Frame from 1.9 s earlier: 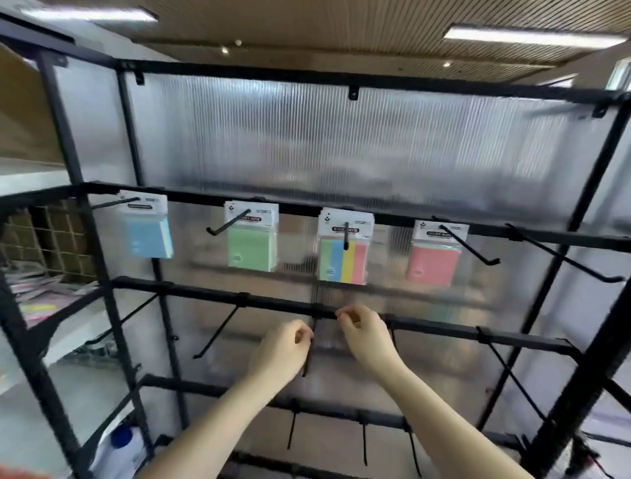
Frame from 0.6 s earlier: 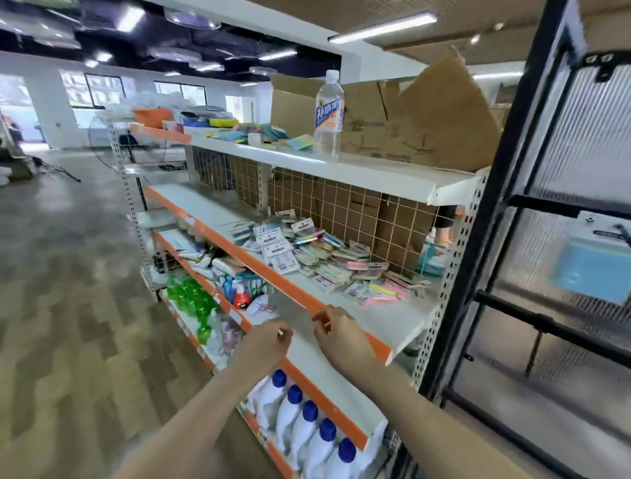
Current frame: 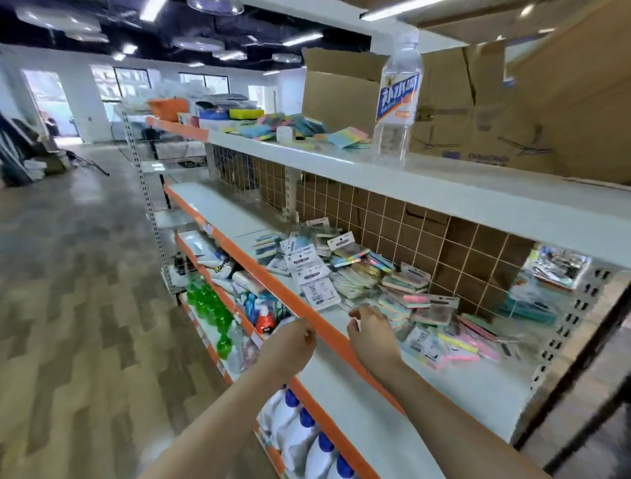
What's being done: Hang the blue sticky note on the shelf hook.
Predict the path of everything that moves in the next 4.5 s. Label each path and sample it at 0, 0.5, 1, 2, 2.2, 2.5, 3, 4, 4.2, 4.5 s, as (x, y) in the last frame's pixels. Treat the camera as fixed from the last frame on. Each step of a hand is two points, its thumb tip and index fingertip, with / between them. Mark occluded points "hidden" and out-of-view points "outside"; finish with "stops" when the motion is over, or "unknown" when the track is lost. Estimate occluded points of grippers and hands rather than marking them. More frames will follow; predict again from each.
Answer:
blue sticky note pack: (311, 274) (311, 274) (310, 268) (307, 253) (323, 263) (357, 268) (421, 349) outside hidden hidden
blue sticky note pack: (320, 293) (320, 293) (322, 288) (346, 279) (360, 297) (391, 326) (453, 389) hidden hidden hidden
left hand: (308, 328)/(310, 334) (304, 290)/(310, 284) (301, 286)/(312, 269) (301, 246)/(305, 250) (311, 255)/(313, 255) (345, 277)/(348, 270) (411, 372)/(424, 368) unknown
right hand: (354, 321)/(351, 312) (329, 295)/(330, 288) (312, 299)/(327, 282) (352, 286)/(340, 293) (366, 305)/(365, 298) (402, 315)/(395, 316) (485, 398)/(466, 400) unknown

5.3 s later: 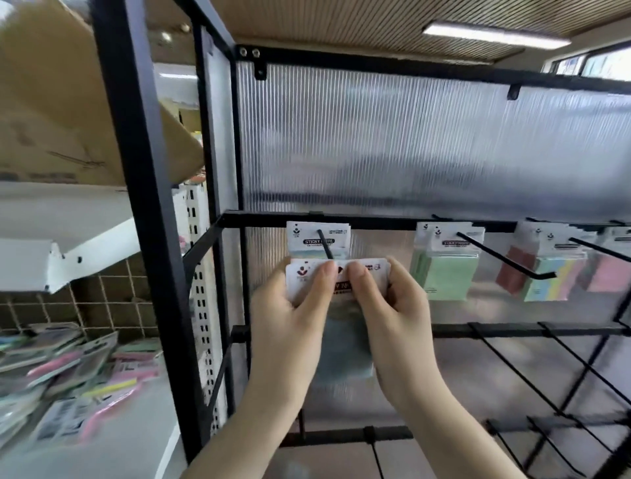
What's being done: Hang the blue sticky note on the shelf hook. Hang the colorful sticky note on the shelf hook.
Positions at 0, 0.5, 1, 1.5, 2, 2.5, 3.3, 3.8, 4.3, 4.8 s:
blue sticky note pack: (339, 318) (326, 292) (316, 269) (317, 261) stops
left hand: (335, 260)/(340, 273) (323, 254)/(302, 245) (296, 246)/(279, 257) (287, 341)/(287, 347) (240, 440)/(244, 434) outside outside outside outside outside
right hand: (351, 261)/(362, 299) (339, 255)/(359, 238) (336, 256)/(349, 251) (332, 328)/(330, 332) (267, 403)/(256, 407) outside outside outside outside outside

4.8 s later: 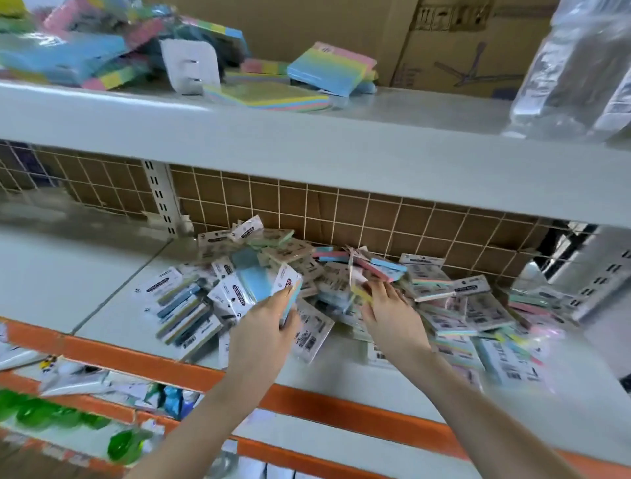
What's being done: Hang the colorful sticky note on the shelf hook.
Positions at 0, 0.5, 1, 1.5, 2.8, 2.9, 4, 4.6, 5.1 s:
blue sticky note pack: (287, 294) (384, 314) (570, 406) outside outside outside outside stops
green, pink, blue and yellow striped sticky note pack: (361, 282) (475, 325) outside outside outside outside outside outside hidden
left hand: (292, 302)/(291, 276) (373, 310)/(375, 312) (570, 367)/(554, 385) outside outside outside outside outside unknown
right hand: (365, 299)/(368, 281) (490, 339)/(487, 320) outside outside outside outside outside outside unknown

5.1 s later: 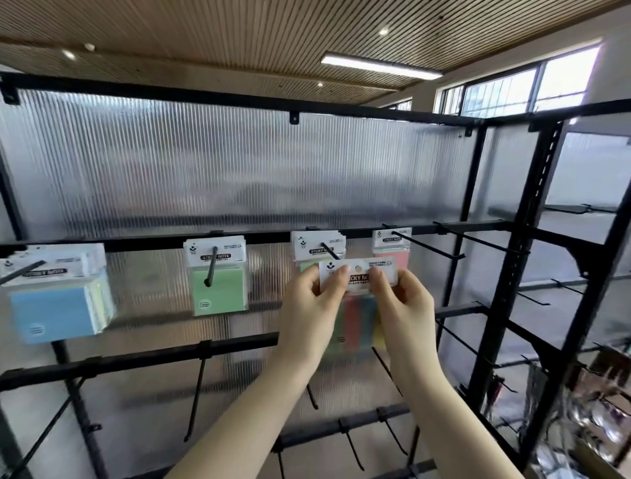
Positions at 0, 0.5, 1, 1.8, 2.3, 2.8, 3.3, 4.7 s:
green, pink, blue and yellow striped sticky note pack: (357, 304) (350, 298) (326, 272) stops
left hand: (353, 261)/(343, 283) (341, 261)/(348, 267) (311, 255)/(298, 249) (288, 318)/(292, 320) (199, 375)/(206, 391) outside outside outside
right hand: (372, 266)/(371, 291) (357, 266)/(375, 291) (339, 256)/(353, 251) (346, 327)/(341, 327) (227, 379)/(216, 381) outside outside outside

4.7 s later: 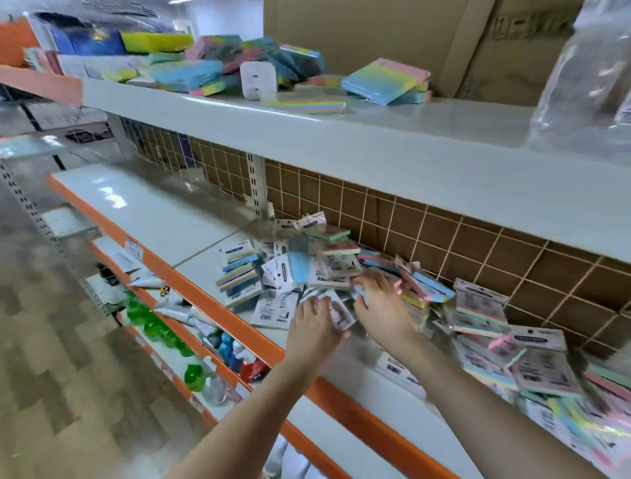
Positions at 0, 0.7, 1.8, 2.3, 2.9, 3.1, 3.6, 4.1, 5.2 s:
blue sticky note pack: (333, 309) (320, 305) (435, 356) outside hidden hidden hidden hidden hidden
pink, yellow, green and blue striped sticky note pack: (367, 293) (351, 299) (516, 414) outside hidden hidden hidden hidden hidden
left hand: (346, 326)/(328, 298) (323, 315)/(319, 301) (424, 367)/(408, 350) outside unknown
right hand: (359, 295)/(357, 278) (356, 308)/(368, 288) (536, 413)/(536, 407) outside unknown

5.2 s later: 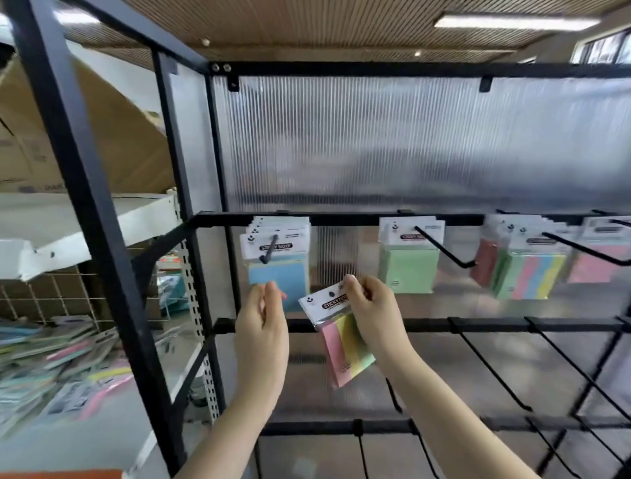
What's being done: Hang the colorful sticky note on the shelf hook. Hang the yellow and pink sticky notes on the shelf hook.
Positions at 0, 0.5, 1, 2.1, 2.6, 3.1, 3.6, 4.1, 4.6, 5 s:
pink, yellow, green and blue striped sticky note pack: (341, 334) (522, 384) outside (575, 263) (531, 257) (535, 266) (535, 266) hidden hidden hidden
left hand: (272, 280)/(284, 301) (491, 341)/(486, 352) outside/(628, 306) (550, 260)/(515, 252) (511, 261)/(486, 265) (462, 333)/(455, 326) (286, 386)/(291, 377) outside/(22, 459) outside outside
right hand: (347, 274)/(351, 302) (513, 319)/(514, 354) outside (578, 263)/(599, 251) (537, 262)/(538, 263) (495, 327)/(486, 333) (318, 371)/(309, 382) (13, 459)/outside outside outside

